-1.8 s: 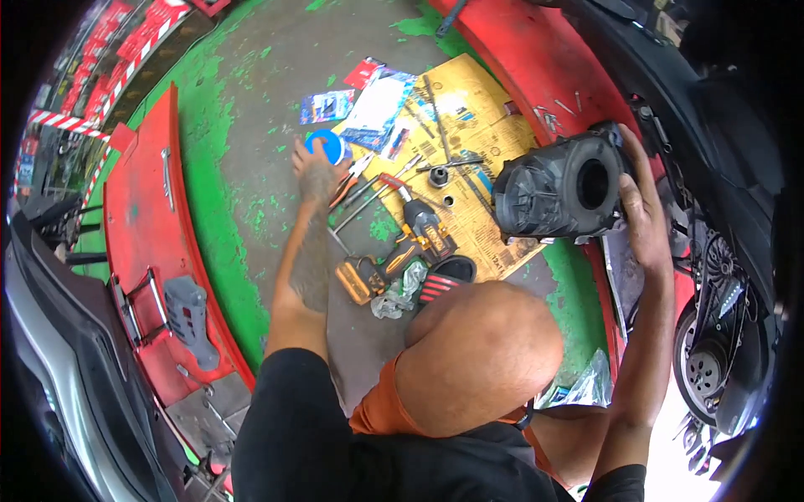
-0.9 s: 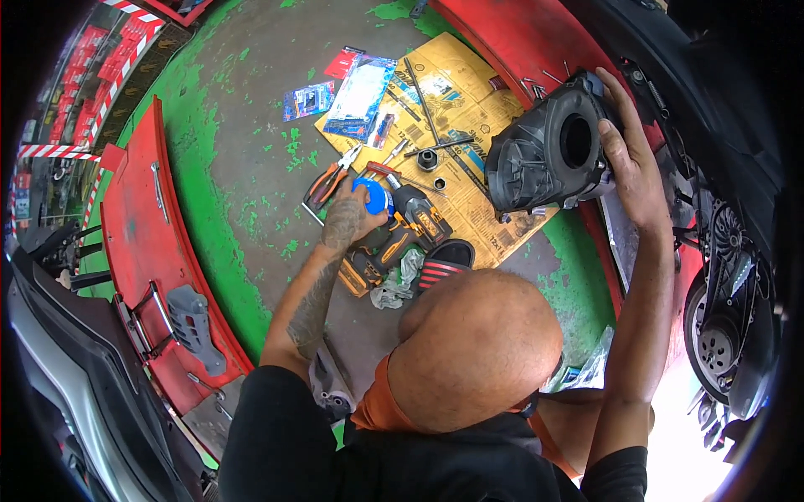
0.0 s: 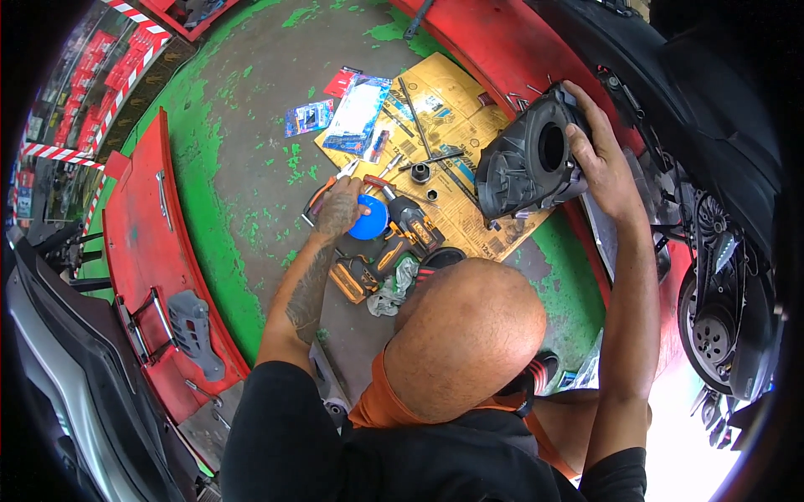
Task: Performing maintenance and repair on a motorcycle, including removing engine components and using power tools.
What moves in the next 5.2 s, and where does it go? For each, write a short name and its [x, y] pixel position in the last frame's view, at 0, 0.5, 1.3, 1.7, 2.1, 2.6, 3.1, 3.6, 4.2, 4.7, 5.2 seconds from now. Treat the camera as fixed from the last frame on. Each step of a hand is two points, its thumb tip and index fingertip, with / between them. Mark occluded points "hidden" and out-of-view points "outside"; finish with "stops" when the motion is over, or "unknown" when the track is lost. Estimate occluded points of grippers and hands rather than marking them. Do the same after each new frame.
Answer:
black transmission (CVT) cover: [530, 157] [520, 152] [540, 152] [537, 151] [535, 157] [543, 162] [555, 137] [549, 145] [535, 148] [542, 188] [512, 168]
round blue lid: [366, 218] [312, 201] [310, 218] [310, 218] [310, 218] [310, 218] [310, 218] [310, 218] [310, 218] hidden hidden
left hand: [371, 214]/[363, 194] [320, 220]/[309, 205] [370, 231]/[355, 210] [374, 218]/[361, 201] [448, 218]/[449, 190] [496, 201]/[507, 157] [525, 185]/[568, 151] [511, 191]/[561, 159] [492, 179]/[545, 148] [542, 218]/[577, 193] [651, 209]/[662, 173]
right hand: [571, 128]/[573, 88] [553, 112]/[556, 73] [573, 107]/[571, 77] [562, 122]/[575, 80] [572, 151]/[583, 91] [586, 164]/[584, 103] [580, 123]/[569, 80] [568, 121]/[561, 78] [556, 113]/[551, 74] [538, 129]/[551, 85] [494, 173]/[517, 139]

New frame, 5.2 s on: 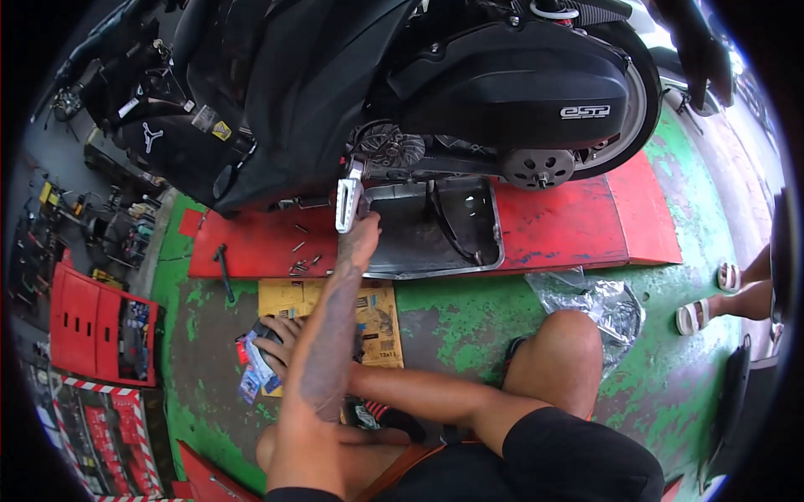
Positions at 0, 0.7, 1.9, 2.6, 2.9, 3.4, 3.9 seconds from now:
black transmission (CVT) cover: [274, 348] [308, 343] [322, 332] [321, 335] [330, 333] [333, 328] [337, 328]
left hand: [377, 221]/[358, 192] [384, 195]/[361, 175] [394, 197]/[355, 173] [483, 258]/[489, 210] [569, 231]/[572, 177] [564, 212]/[564, 159] [570, 218]/[561, 164]
right hand: [270, 360]/[258, 338] [270, 379]/[260, 360] [272, 352]/[265, 333] [259, 374]/[255, 356] [262, 361]/[259, 342] [267, 342]/[265, 323] [268, 339]/[265, 320]

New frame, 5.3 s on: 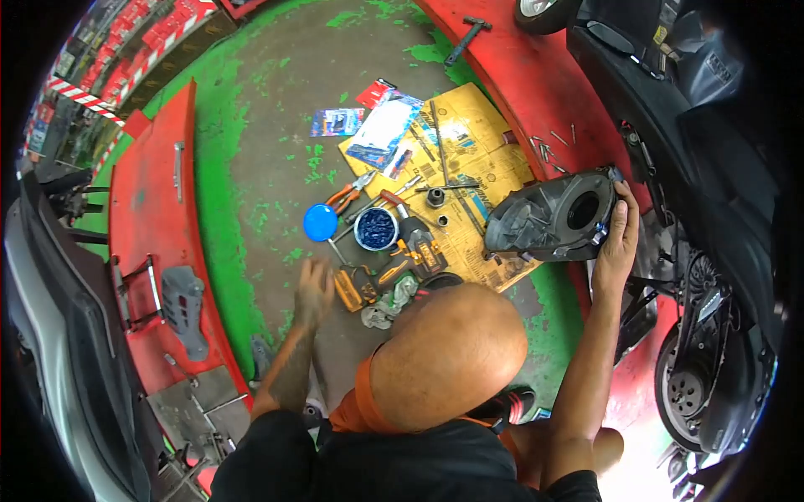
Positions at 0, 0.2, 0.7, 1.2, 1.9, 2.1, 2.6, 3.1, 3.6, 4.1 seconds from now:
black transmission (CVT) cover: [553, 217] [560, 208] [562, 207] [551, 217] [548, 210] [549, 206] [558, 209] [546, 210] [547, 201] [508, 189]
left hand: [333, 274]/[332, 259] [382, 319]/[389, 303] [379, 290]/[378, 283] [374, 301]/[368, 287] [385, 302]/[377, 289] [382, 302]/[379, 299] [374, 283]/[385, 284] [359, 249]/[367, 245] [366, 285]/[361, 271] [556, 153]/[518, 99]
right hand: [624, 203]/[616, 183] [635, 187]/[622, 170] [604, 190]/[605, 174] [598, 203]/[599, 185] [609, 194]/[607, 179] [608, 188]/[606, 174] [602, 179]/[603, 166] [579, 183]/[584, 153] [572, 181]/[592, 151] [502, 180]/[560, 153]

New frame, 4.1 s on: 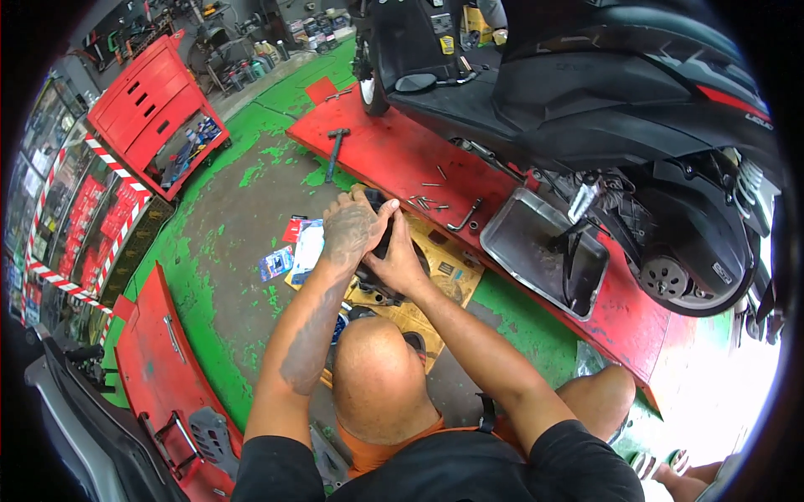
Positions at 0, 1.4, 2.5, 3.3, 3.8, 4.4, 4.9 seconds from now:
black transmission (CVT) cover: [381, 247] [712, 226] [624, 323] [618, 307] [624, 305] [632, 267] [638, 255]
right hand: [372, 245]/[402, 201] [731, 367]/[746, 228] [651, 397]/[661, 385] [643, 382]/[652, 384] [647, 381]/[654, 383] [677, 320]/[675, 317] [692, 293]/[680, 290]

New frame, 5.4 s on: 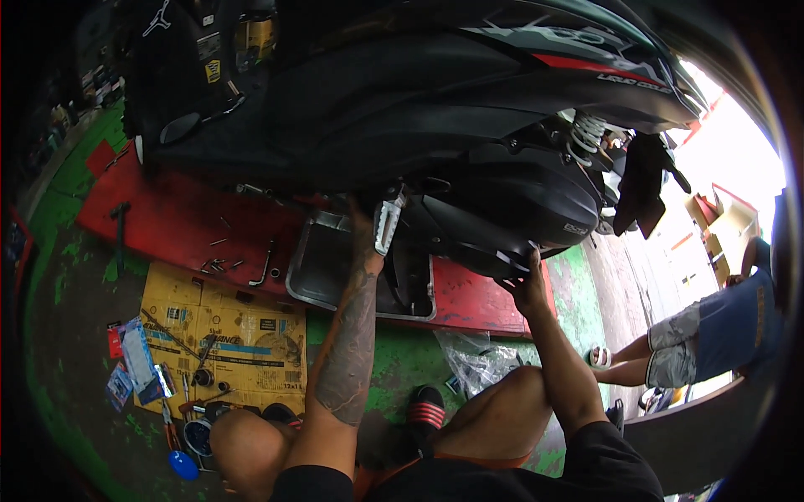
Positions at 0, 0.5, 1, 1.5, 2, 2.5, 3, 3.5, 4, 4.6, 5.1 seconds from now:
black transmission (CVT) cover: [462, 238] [462, 234] [465, 237] [454, 235] [450, 236] [451, 240] [450, 238] [447, 236] [437, 234] [449, 237] [448, 242]
left hand: [390, 199]/[358, 180] [406, 200]/[380, 178] [403, 203]/[384, 182] [391, 207]/[359, 186] [361, 205]/[348, 191] [368, 215]/[350, 200] [366, 205]/[362, 197] [356, 199]/[354, 191] [366, 200]/[351, 192] [364, 208]/[348, 194] [371, 211]/[347, 195]
right hand: [534, 253]/[523, 247] [526, 258]/[528, 247] [525, 260]/[527, 248] [515, 259]/[521, 249] [513, 261]/[517, 249] [509, 262]/[517, 250] [508, 263]/[522, 253] [505, 262]/[518, 252] [504, 264]/[517, 249] [509, 261]/[521, 247] [513, 269]/[525, 254]

